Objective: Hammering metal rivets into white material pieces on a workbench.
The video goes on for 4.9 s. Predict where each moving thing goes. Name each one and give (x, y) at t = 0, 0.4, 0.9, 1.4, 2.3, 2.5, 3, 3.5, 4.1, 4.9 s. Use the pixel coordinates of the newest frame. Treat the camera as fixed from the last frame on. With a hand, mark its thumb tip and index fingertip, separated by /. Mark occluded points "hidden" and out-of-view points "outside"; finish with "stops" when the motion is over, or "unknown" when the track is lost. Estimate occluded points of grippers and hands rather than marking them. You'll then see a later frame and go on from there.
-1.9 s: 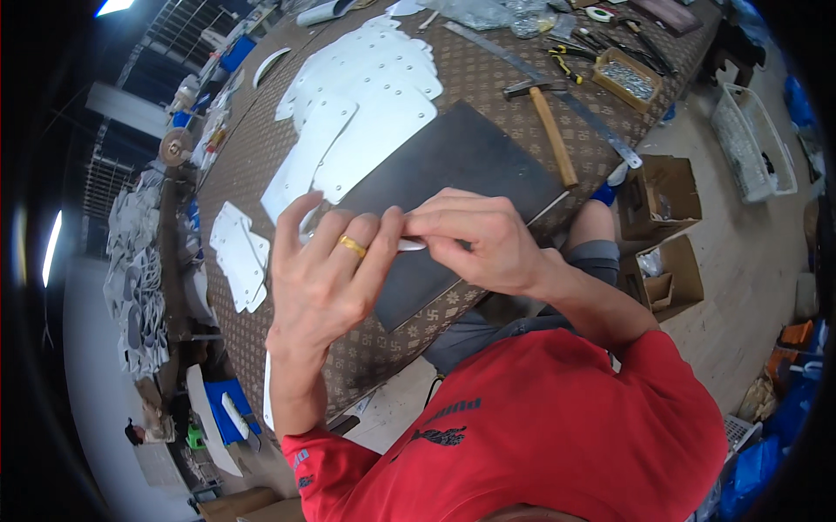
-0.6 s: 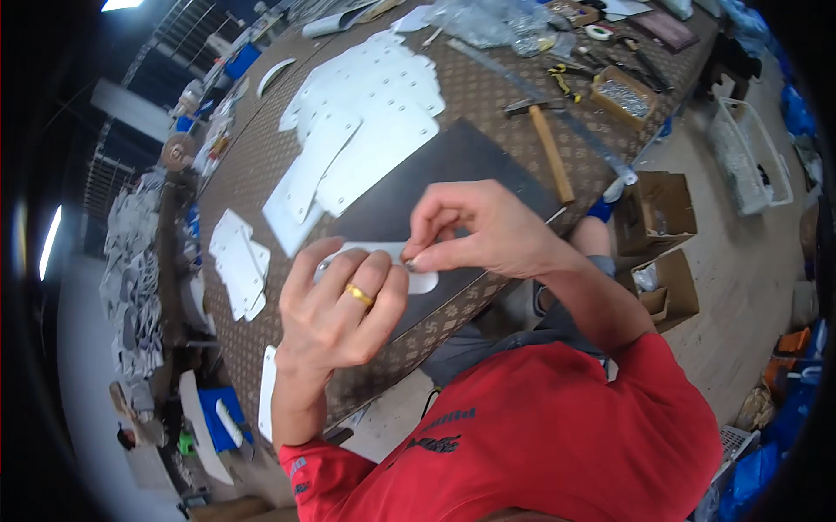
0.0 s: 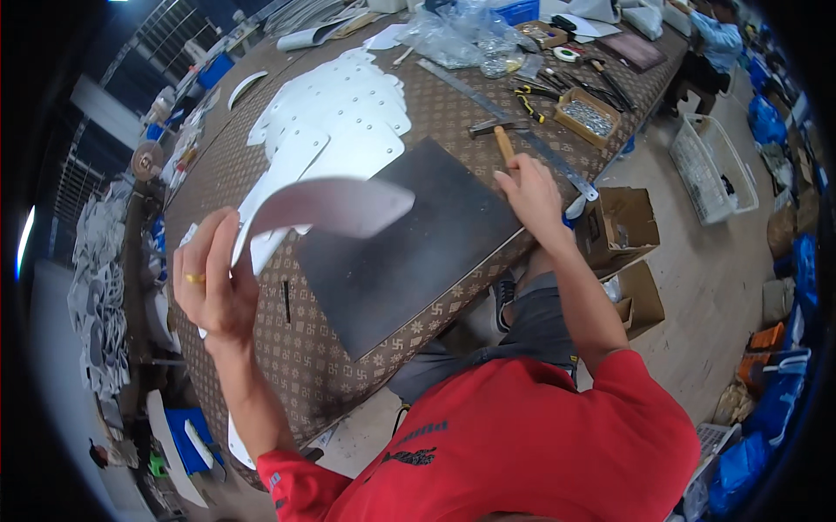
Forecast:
wooden-handled hammer: (507, 150) (518, 161) (503, 149) (469, 191) (456, 75) (341, 235) (374, 225) (365, 278) (443, 182) (447, 201)
metal rivet punch: (286, 301) (286, 301) (286, 301) (285, 294) (325, 256) (327, 253) (328, 290) (337, 292) (327, 290) (347, 292)
white riveted panel: (320, 205) (379, 261) (396, 256) stops
left hand: (231, 237)/(232, 213) (333, 325)/(352, 311) (288, 306)/(286, 295) (295, 296)/(290, 294) (334, 261)/(330, 253) (339, 261)/(333, 253) (343, 295)/(341, 284) (349, 300)/(346, 291) (346, 294)/(341, 283) (362, 293)/(332, 254)
right hand: (495, 181)/(505, 171) (522, 186)/(529, 177) (503, 195)/(510, 181) (475, 236)/(473, 236) (337, 165)/(342, 172) (384, 261)/(398, 257) (406, 270)/(420, 273) (405, 282)/(423, 286) (461, 243)/(474, 254) (465, 261)/(479, 267)

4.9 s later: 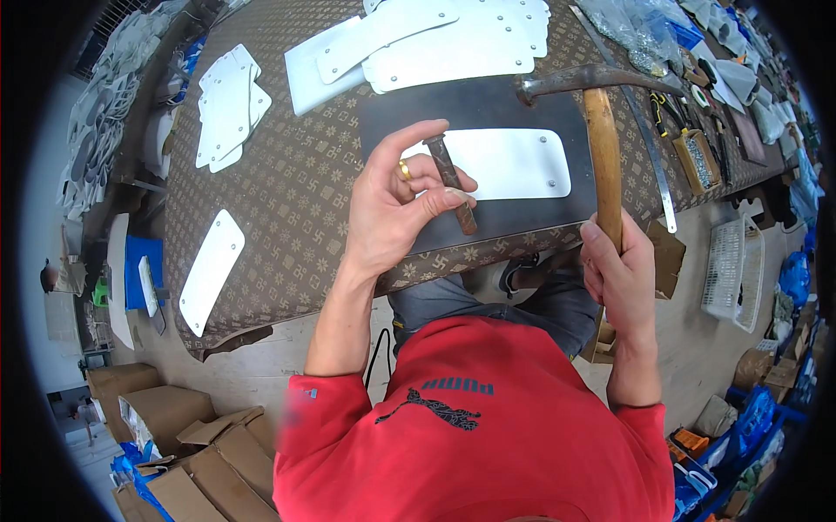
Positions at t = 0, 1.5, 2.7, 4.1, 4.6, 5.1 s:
wooden-handled hammer: (605, 154) (655, 190) (723, 159) (637, 179) (642, 187) (642, 187)
metal rivet punch: (451, 183) (543, 119) (554, 164) (443, 130) (461, 143) (447, 143)
left hand: (460, 192)/(441, 128) (546, 128)/(551, 117) (550, 176)/(562, 172) (425, 115)/(443, 113) (441, 125)/(457, 123) (423, 129)/(430, 110)
right hand: (586, 223)/(590, 235) (626, 240)/(627, 256) (697, 214)/(691, 230) (621, 200)/(623, 207) (528, 197)/(526, 172) (503, 202)/(497, 172)

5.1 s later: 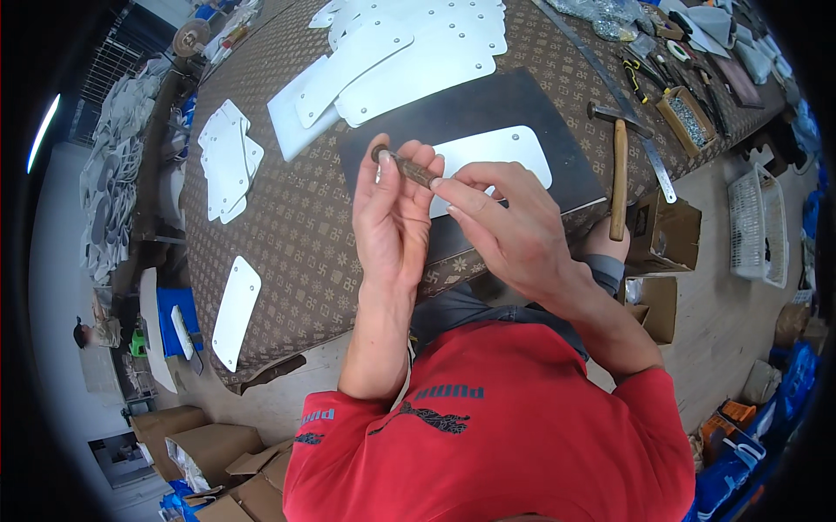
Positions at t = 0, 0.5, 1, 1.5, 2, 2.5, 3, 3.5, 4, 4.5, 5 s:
wooden-handled hammer: (620, 168) (620, 168) (620, 168) (620, 168) (620, 168) (620, 168) (620, 168) (620, 168) (620, 168) (620, 168) (630, 154)
metal rivet punch: (406, 167) (343, 214) (336, 229) (335, 203) (358, 213) (358, 235) (412, 259) (456, 260) (441, 250) hidden hidden
white riveted panel: (468, 159) (455, 176) (464, 189) (499, 227) (506, 237) (495, 248) (465, 255) (478, 142) (482, 142) (354, 25) (376, 19)
left hand: (379, 161)/(386, 140) (357, 194)/(353, 181) (360, 223)/(346, 191) (363, 189)/(344, 166) (400, 221)/(389, 203) (399, 235)/(393, 228) (431, 246)/(421, 220) (476, 227)/(481, 177) (470, 216)/(476, 178) (256, 58)/(259, 58) (253, 183)/(243, 189)
right hand: (464, 213)/(444, 188) (535, 207)/(528, 177) (579, 210)/(579, 191) (585, 217)/(567, 206) (611, 207)/(603, 204) (596, 241)/(597, 230) (543, 265)/(543, 251) (504, 186)/(495, 164) (491, 176)/(493, 159) (563, 178)/(568, 162) (628, 184)/(631, 179)

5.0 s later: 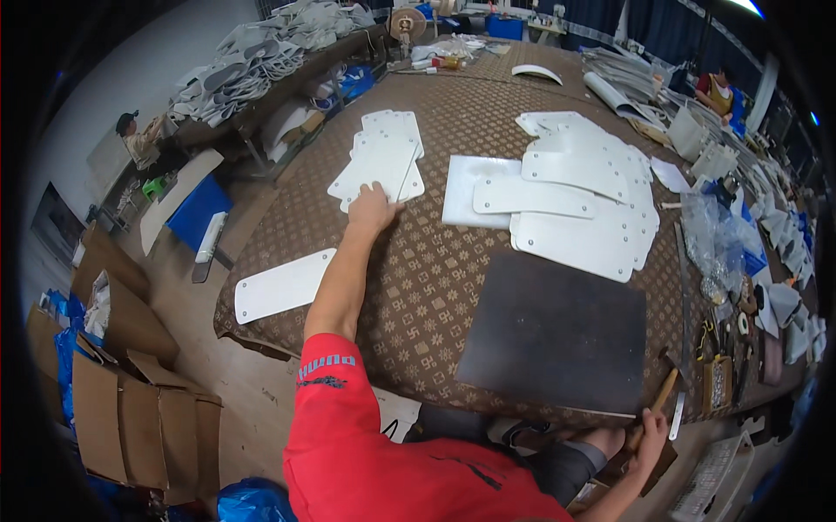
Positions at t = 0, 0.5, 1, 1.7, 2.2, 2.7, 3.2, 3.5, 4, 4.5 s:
wooden-handled hammer: (665, 391) (663, 398) (666, 401) (642, 376) (788, 396) (649, 345) (722, 404) (675, 357) (746, 393) (682, 362)
metal rivet punch: hidden hidden hidden (494, 279) (524, 287) (507, 308) (513, 329) (539, 318) (619, 311) (626, 314)
white riveted panel: (383, 172) (477, 164) (560, 363) (560, 338) stops
left hand: (392, 202)/(379, 198) (413, 226)/(428, 210) (485, 362)/(494, 351) (502, 294)/(501, 284) (524, 301)/(522, 292) (515, 311)/(515, 303) (512, 340)/(516, 331) (546, 331)/(549, 322) (624, 316)/(623, 310) (623, 324)/(623, 318)
right hand: (649, 412)/(653, 409) (653, 412)/(647, 405) (647, 415)/(639, 419) (624, 406)/(617, 414) (723, 389)/(712, 384) (613, 393)/(610, 399) (582, 406)/(587, 412) (632, 403)/(627, 414) (702, 432)/(691, 440) (656, 405)/(649, 419)

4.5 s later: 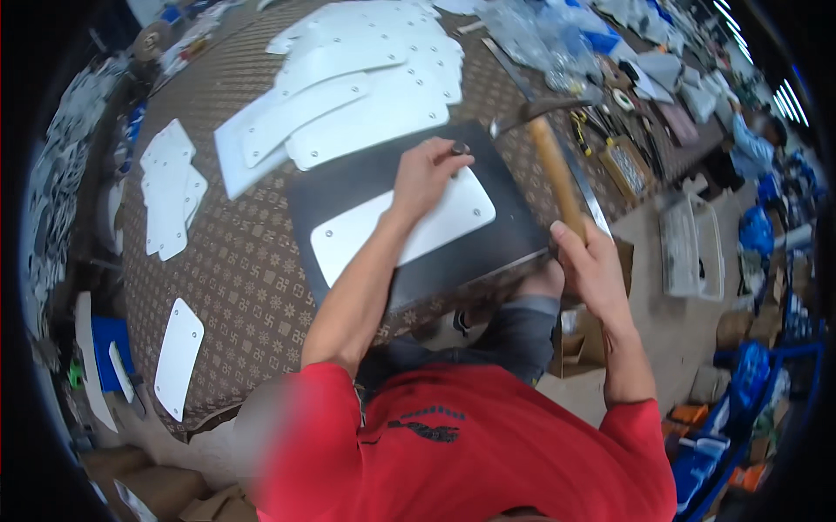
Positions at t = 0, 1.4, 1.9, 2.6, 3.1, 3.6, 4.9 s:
wooden-handled hammer: (555, 170) (574, 161) (570, 163) (587, 168) (598, 172) (595, 173) (601, 178)
metal rivet punch: (460, 154) hidden hidden hidden hidden (183, 168) hidden
white riveted panel: (418, 227) (402, 272) (336, 55) stops
stack of white riveted panels: (171, 188) (171, 188) (171, 188) (171, 188) (162, 195) (162, 202) (159, 194)
left hand: (463, 166)/(461, 160) (396, 326)/(406, 290) (306, 92)/(301, 75) (199, 173)/(176, 176) (185, 178)/(176, 180) (178, 181)/(177, 183) (186, 172)/(177, 175)
right hand: (555, 231)/(560, 248) (557, 193)/(557, 209) (553, 193)/(553, 209) unknown

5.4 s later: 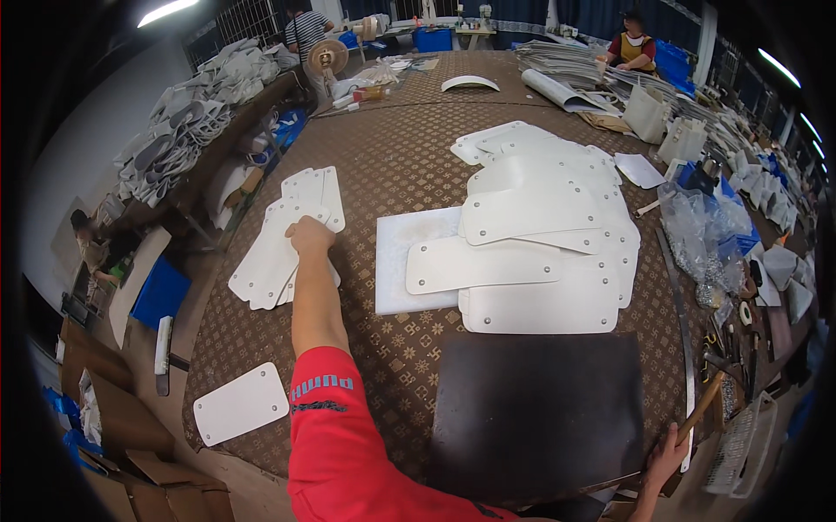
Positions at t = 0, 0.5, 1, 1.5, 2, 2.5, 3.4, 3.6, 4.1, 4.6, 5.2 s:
wooden-handled hammer: (703, 405) (702, 405) (701, 399) (699, 390) (693, 388) (693, 391) (596, 429) (747, 484) (622, 435) hidden (741, 471)
metal rivet punch: hidden hidden hidden hidden hidden (550, 467) (479, 392) (477, 392) (467, 408) (466, 439) (600, 413)
white riveted panel: hidden hidden (266, 239) (263, 323) (281, 351) (526, 439) stops
stack of white riveted panels: (287, 238) (284, 239) (285, 233) (299, 360) stops
left hand: (325, 235)/(305, 227) (316, 241)/(299, 229) (275, 262)/(275, 237) (235, 376)/(257, 345) (251, 389)/(256, 359) (546, 476)/(558, 457) (480, 399)/(485, 385) (480, 403)/(486, 391) (471, 415)/(477, 403) (466, 450)/(473, 440) (604, 417)/(608, 407)

